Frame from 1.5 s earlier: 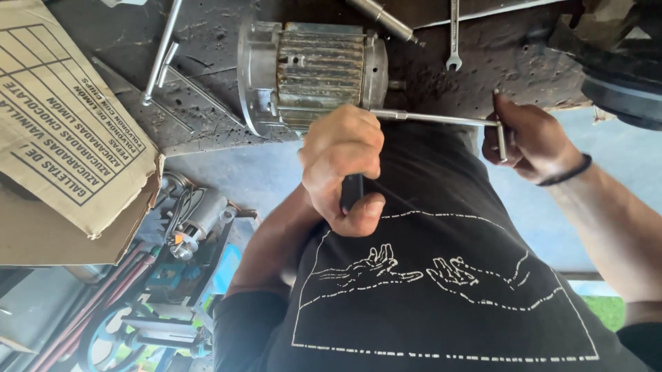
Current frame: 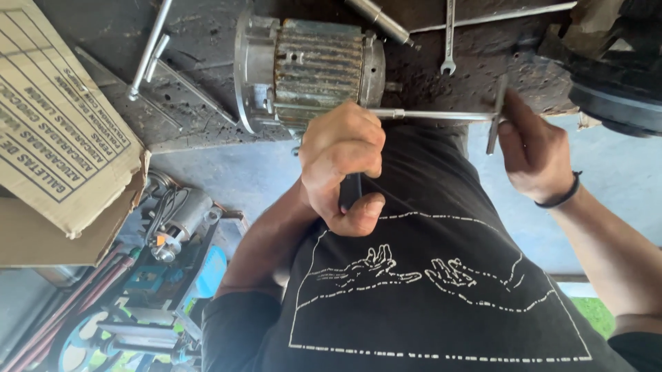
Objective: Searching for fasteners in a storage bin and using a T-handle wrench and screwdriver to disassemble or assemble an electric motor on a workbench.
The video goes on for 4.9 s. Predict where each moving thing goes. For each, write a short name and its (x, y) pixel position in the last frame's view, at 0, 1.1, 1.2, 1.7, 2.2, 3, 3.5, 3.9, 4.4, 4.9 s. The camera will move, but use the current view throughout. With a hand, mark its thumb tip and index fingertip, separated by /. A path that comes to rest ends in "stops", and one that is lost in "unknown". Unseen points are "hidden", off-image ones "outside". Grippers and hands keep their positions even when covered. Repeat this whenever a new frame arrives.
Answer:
chrome T-handle socket wrench: (447, 116) (451, 120) (446, 118) (474, 121) (488, 110) (454, 106) (447, 111) (458, 101) (448, 116) (455, 114)
red and black pliers: (352, 190) (347, 188) (346, 188) (323, 217) (328, 218) (160, 216) (161, 148) (208, 130) (208, 138) (210, 133)
left hand: (380, 191)/(378, 167) (379, 192)/(375, 168) (377, 195)/(375, 168) (344, 221)/(369, 179) (344, 222)/(375, 176) (162, 259)/(159, 243) (171, 161)/(158, 114) (220, 134)/(214, 77) (221, 133)/(224, 89) (221, 132)/(224, 94)
right hand: (507, 118)/(493, 104) (497, 130)/(488, 133) (496, 114)/(493, 153) (496, 140)/(517, 103) (523, 96)/(507, 123) (480, 135)/(496, 95) (475, 139)/(472, 102) (510, 97)/(481, 138) (517, 131)/(484, 118) (514, 94)/(487, 104)

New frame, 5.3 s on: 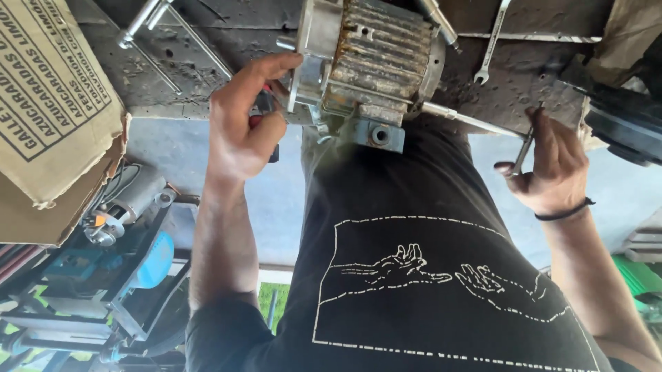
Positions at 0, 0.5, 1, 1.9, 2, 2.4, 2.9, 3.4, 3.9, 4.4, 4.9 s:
chrome T-handle socket wrench: (484, 125) (463, 132) (467, 123) (490, 121) (494, 123) (492, 120) (476, 116) (483, 120) (494, 117) (486, 132) (483, 128)
red and black pliers: (265, 106) (269, 108) (277, 108) (287, 106) (287, 109) (286, 102) (288, 101) (292, 102) (287, 100) (273, 99) (271, 99)
left hand: (274, 109)/(297, 64) (274, 114)/(294, 67) (274, 122)/(292, 70) (279, 116)/(295, 68) (278, 116)/(296, 67) (277, 118)/(295, 72) (275, 112)/(290, 71) (278, 118)/(292, 80) (278, 116)/(294, 70) (275, 107)/(299, 64) (275, 107)/(296, 70)
right hand: (499, 170)/(539, 116) (485, 174)/(479, 134) (492, 145)/(489, 119) (579, 140)/(530, 114) (581, 138)/(530, 120) (560, 101)/(518, 110) (501, 151)/(523, 104) (521, 127)/(504, 130) (561, 123)/(525, 124) (522, 151)/(521, 136) (522, 150)/(521, 135)

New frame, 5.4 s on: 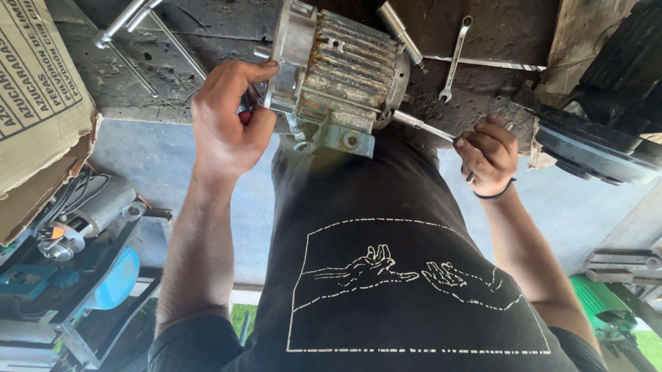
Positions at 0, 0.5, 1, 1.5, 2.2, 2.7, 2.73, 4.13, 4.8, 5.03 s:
chrome T-handle socket wrench: (439, 133) (473, 109) (481, 40) stops
red and black pliers: (248, 104) (223, 98) (193, 76) stops
finned grey electric motor: (340, 74) (340, 74) (336, 68) (337, 75) (342, 68) (342, 58) (343, 59) (351, 73) (346, 73) (350, 77)
silver combination spanner: (456, 59) (456, 59) (456, 59) (459, 51) (371, 79) (325, 79) (327, 78) (271, 136) (460, 130) (457, 89)
left hand: (251, 109)/(271, 79) (210, 95)/(224, 57) (248, 79)/(248, 63) (261, 96)/(275, 84) (305, 105)/(261, 33) (318, 95)/(264, 19) (318, 96)/(264, 18) (319, 100)/(270, 31) (301, 89)/(273, 24) (290, 76)/(282, 21)
right hand: (461, 150)/(459, 142) (491, 126)/(488, 117) (474, 92)/(466, 66) (440, 67)/(454, 70) (348, 74)/(369, 64) (299, 75)/(322, 67) (300, 74)/(324, 66) (256, 149)/(260, 134) (447, 104)/(466, 143) (459, 90)/(484, 91)

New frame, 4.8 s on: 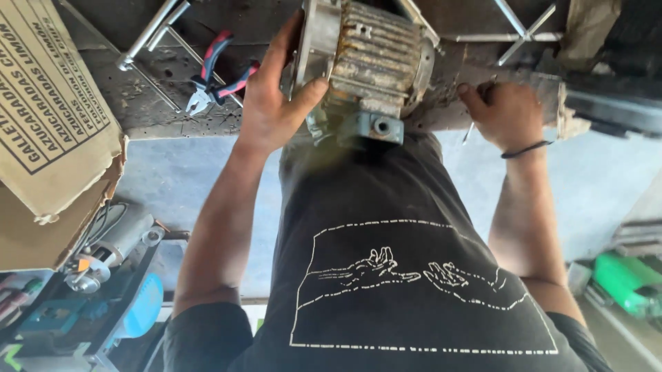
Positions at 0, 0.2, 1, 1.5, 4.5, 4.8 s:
silver combination spanner: (480, 109) (472, 70) stops
hammer with yellow handle: hidden hidden hidden (493, 129) outside (544, 24)
left hand: (324, 80)/(293, 19) (319, 65)/(303, 14) (320, 32)/outside (335, 21)/outside (327, 69)/(280, 4) (381, 2)/outside
right hand: (464, 84)/(488, 120) (474, 69)/(500, 66) outside (490, 157)/(461, 156) (496, 3)/(524, 13) (529, 48)/(552, 34)

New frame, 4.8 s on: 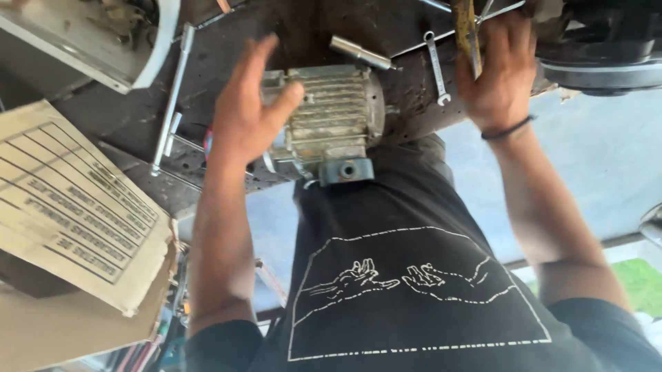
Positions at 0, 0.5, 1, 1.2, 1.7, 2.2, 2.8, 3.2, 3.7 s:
silver combination spanner: (437, 68) (426, 60) (419, 74) (416, 74) (372, 53) (410, 83) (383, 47) (418, 37) (406, 79)
hammer with yellow handle: (468, 31) (456, 2) stops
left hand: (299, 86)/(272, 36) (299, 110)/(292, 92) (364, 130)/(303, 108) (373, 139)/(321, 92) (382, 129)/(323, 105) (378, 124)/(326, 102) (372, 120)/(336, 96) (369, 118)/(335, 96) (368, 118)/(331, 92)
right hand: (467, 51)/(483, 34) (421, 62)/(441, 60) (421, 72)/(426, 60) (416, 76)/(420, 63) (359, 24)/(368, 41) (413, 79)/(413, 71) (376, 22)/(384, 35) (426, 23)/(420, 25) (408, 75)/(405, 73)

